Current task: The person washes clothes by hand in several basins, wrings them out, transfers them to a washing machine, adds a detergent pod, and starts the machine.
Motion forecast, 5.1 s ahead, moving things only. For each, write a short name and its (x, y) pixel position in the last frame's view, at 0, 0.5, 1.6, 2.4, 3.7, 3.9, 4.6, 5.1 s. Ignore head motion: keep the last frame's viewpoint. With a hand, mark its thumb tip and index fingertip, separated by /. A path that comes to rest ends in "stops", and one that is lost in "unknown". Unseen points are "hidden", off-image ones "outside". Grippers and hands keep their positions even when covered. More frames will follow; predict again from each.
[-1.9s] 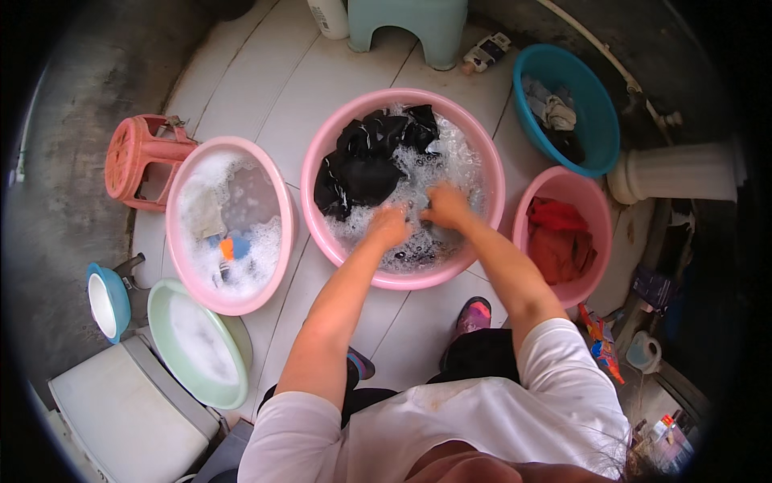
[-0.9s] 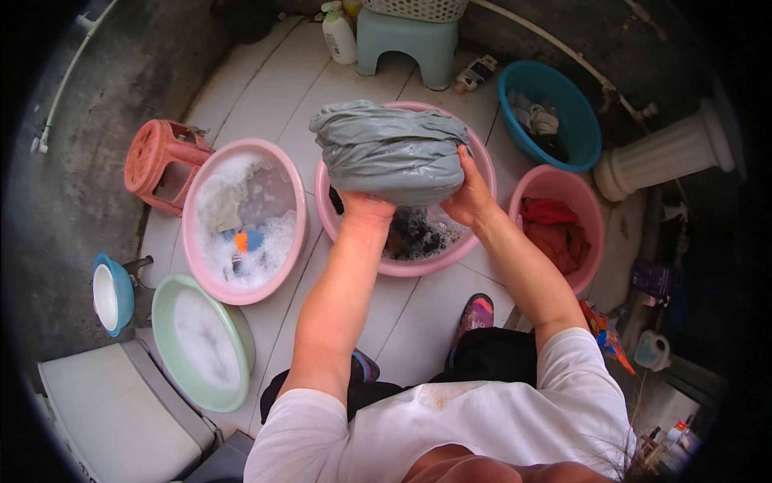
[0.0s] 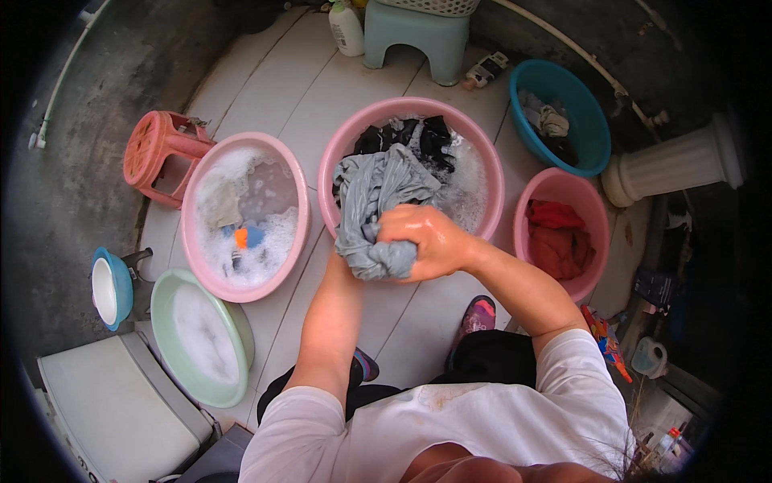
grey garment: (376, 211) (404, 165) (393, 208) (419, 178) (430, 205) (425, 207) (581, 230) (581, 230)
left hand: (340, 174)/(389, 163) (343, 164)/(373, 124) (371, 177)/(403, 161) (397, 170)/(403, 140) (495, 240)/(505, 222) (492, 231)/(501, 212) (412, 243)/(413, 220) (406, 247)/(403, 239)
right hand: (388, 270)/(388, 250) (470, 140)/(441, 133) (408, 237)/(400, 202) (458, 150)/(420, 156) (390, 196)/(409, 193) (390, 198)/(408, 192) (532, 213)/(535, 187) (452, 214)/(442, 190)

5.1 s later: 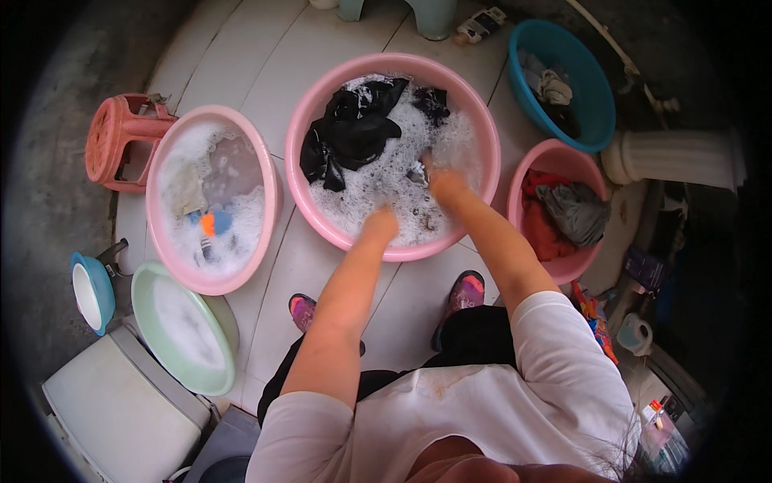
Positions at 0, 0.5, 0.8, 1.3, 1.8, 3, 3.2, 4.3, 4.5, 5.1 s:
black, white and beige garment: (414, 181) (392, 174) (398, 166) (399, 172) (404, 196) (379, 149) (404, 116) (423, 69) (384, 114) (369, 125)
left hand: (391, 218)/(388, 208) (335, 130)/(361, 118) (301, 125)/(328, 101) (392, 195)/(370, 168) (393, 204)/(383, 189) (332, 135)/(366, 109) (321, 89)/(378, 60) (334, 102)/(380, 84) (346, 96)/(392, 86) (339, 109)/(373, 98)
right hand: (442, 182)/(431, 156) (455, 161)/(443, 157) (515, 132)/(496, 111) (411, 193)/(408, 153) (423, 191)/(427, 181) (391, 158)/(396, 103) (448, 116)/(439, 42) (514, 40)/(452, 23) (425, 100)/(431, 78) (403, 113)/(415, 88)

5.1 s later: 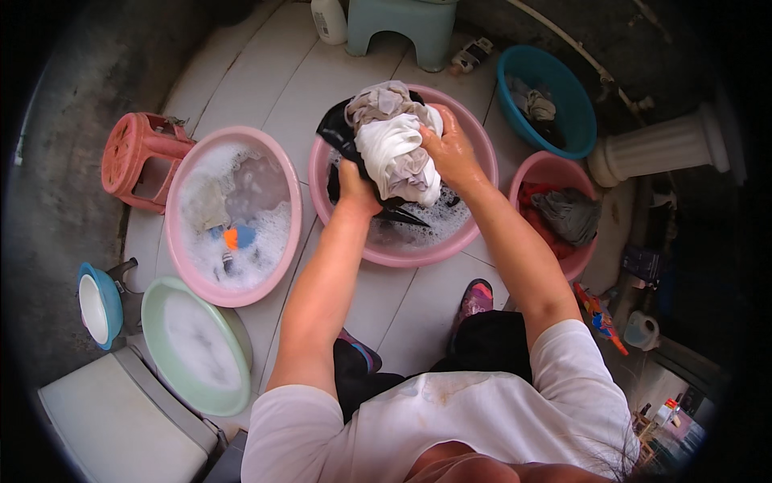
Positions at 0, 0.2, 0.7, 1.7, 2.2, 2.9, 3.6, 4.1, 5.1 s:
black, white and beige garment: (386, 142) (390, 142) (393, 148) (540, 206) (546, 215) (553, 213) stops
black garment: (392, 213) (392, 213) (392, 213) (373, 149) (369, 160) (378, 160) (395, 180) (408, 152) (509, 83)
left hand: (360, 129)/(388, 120) (341, 122)/(387, 114) (365, 140)/(383, 131) (365, 170)/(346, 149) (369, 202)/(357, 180) (387, 190)/(370, 165) (383, 203)/(377, 197) (343, 127)/(345, 121) (487, 168)/(460, 109)
right hand: (414, 131)/(422, 111) (410, 157)/(423, 117) (405, 179)/(418, 131) (536, 226)/(559, 196) (511, 196)/(518, 186) (462, 209)/(462, 160) (418, 196)/(410, 178) (453, 130)/(442, 93) unknown

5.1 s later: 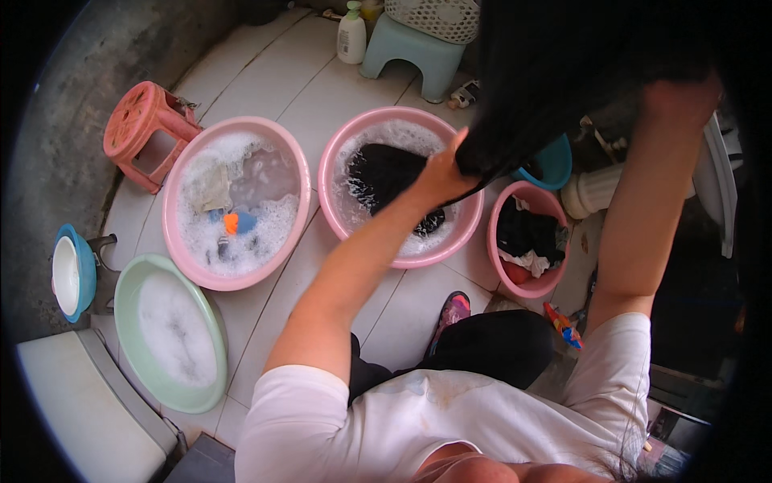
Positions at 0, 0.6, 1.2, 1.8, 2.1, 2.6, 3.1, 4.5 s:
black garment: (519, 109) (397, 189) (390, 218) (425, 171) (514, 153) (399, 151) (418, 157) (446, 171)
left hand: (481, 183)/(463, 133) (380, 214)/(379, 188) (378, 212)/(372, 212) (421, 166)/(421, 127) (525, 169)/(524, 111) (400, 164)/(392, 157) (378, 144)/(388, 123) (483, 230)/(485, 227)

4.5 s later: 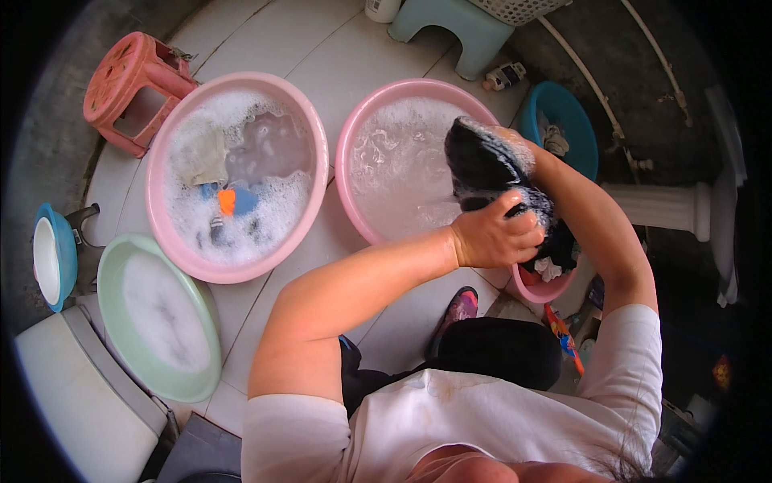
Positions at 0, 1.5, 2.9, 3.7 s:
black garment: (495, 175) (537, 237) (547, 230) (547, 230)
pale beige-green cloth: (199, 155) (199, 155) (238, 161) (175, 112)
left hand: (523, 249)/(525, 246) (257, 179)/(238, 153) (298, 185)/(293, 171) (272, 146)/(255, 123)
right hand: (465, 144)/(454, 148) (544, 228)/(558, 211) (288, 157)/(299, 148) outside/(174, 12)

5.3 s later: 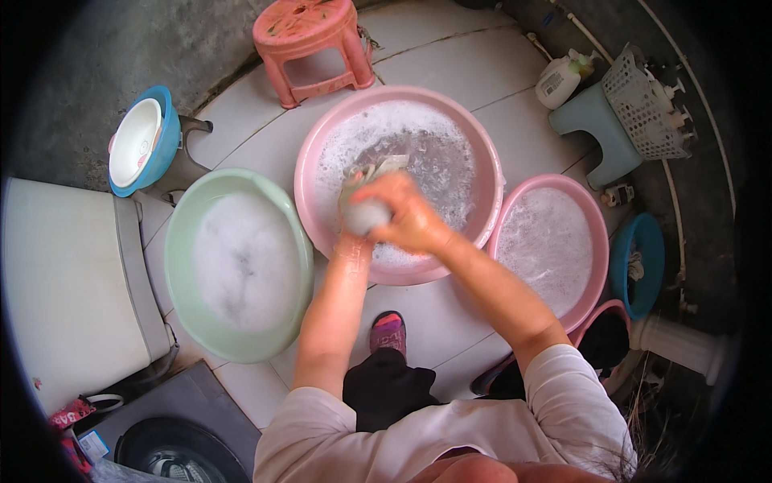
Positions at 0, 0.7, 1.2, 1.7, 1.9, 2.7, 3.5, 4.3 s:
pale beige-green cloth: (369, 199) (391, 180) (566, 203) (528, 252) stops
blue and orange garment: hidden (405, 235) (405, 235) (397, 225) (425, 216) (383, 206) (417, 200) (430, 194)
left hand: (357, 176)/(386, 165) (363, 163)/(377, 164) (397, 186)/(385, 171) (406, 228)/(404, 215) (408, 198)/(414, 188) (363, 178)/(394, 178) (401, 220)/(389, 213) (377, 178)/(406, 170)
right hand: (381, 220)/(359, 199) (405, 169)/(398, 156) (601, 199)/(585, 174) (544, 253)/(558, 242) (506, 236)/(525, 207) (370, 238)/(376, 211) (433, 226)/(438, 199) (439, 184)/(436, 164)

